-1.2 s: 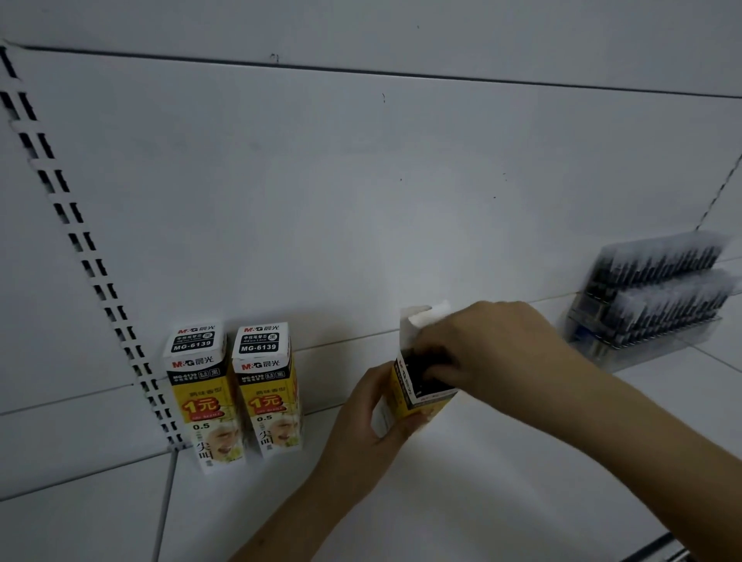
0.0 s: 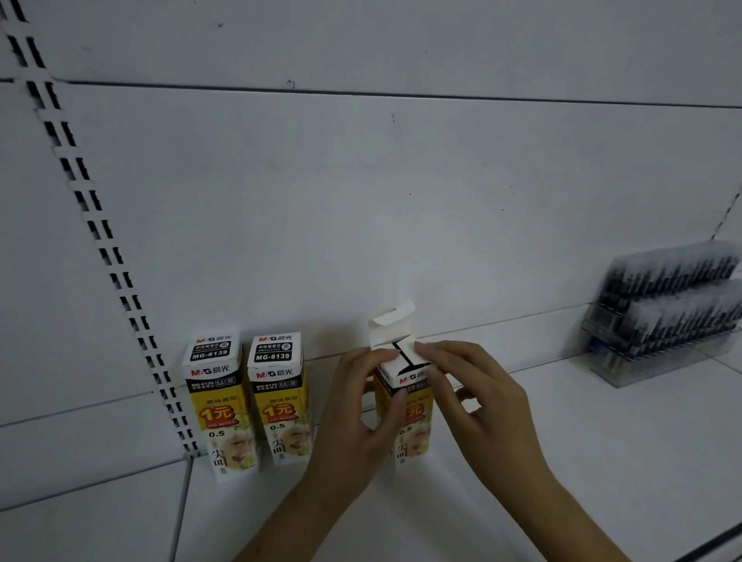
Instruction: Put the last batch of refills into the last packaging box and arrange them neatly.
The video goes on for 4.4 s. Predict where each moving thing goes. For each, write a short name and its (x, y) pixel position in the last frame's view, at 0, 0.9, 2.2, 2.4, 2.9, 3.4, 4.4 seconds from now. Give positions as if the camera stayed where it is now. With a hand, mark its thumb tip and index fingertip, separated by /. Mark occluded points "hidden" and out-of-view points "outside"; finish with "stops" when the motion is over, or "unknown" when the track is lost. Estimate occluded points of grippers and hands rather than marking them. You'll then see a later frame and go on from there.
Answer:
yellow and white refill box: (406, 406) (416, 410) (419, 398) (400, 401) (326, 383) (331, 392) (360, 466)
yellow and white refill box: (221, 406) (221, 406) (221, 406) (221, 406) (226, 400) (233, 418) (276, 495)
yellow and white refill box: (281, 397) (281, 397) (281, 397) (281, 397) (279, 393) (284, 405) (320, 482)
left hand: (402, 384)/(394, 349) (413, 387)/(402, 351) (416, 439)/(408, 375) (325, 449)/(328, 426) (280, 440)/(237, 404) (291, 449)/(269, 418) outside/(321, 468)
right hand: (431, 366)/(415, 343) (427, 348)/(406, 326) (416, 391)/(420, 331) (392, 411)/(409, 338) (306, 420)/(324, 365) (310, 424)/(318, 389) outside/(316, 459)

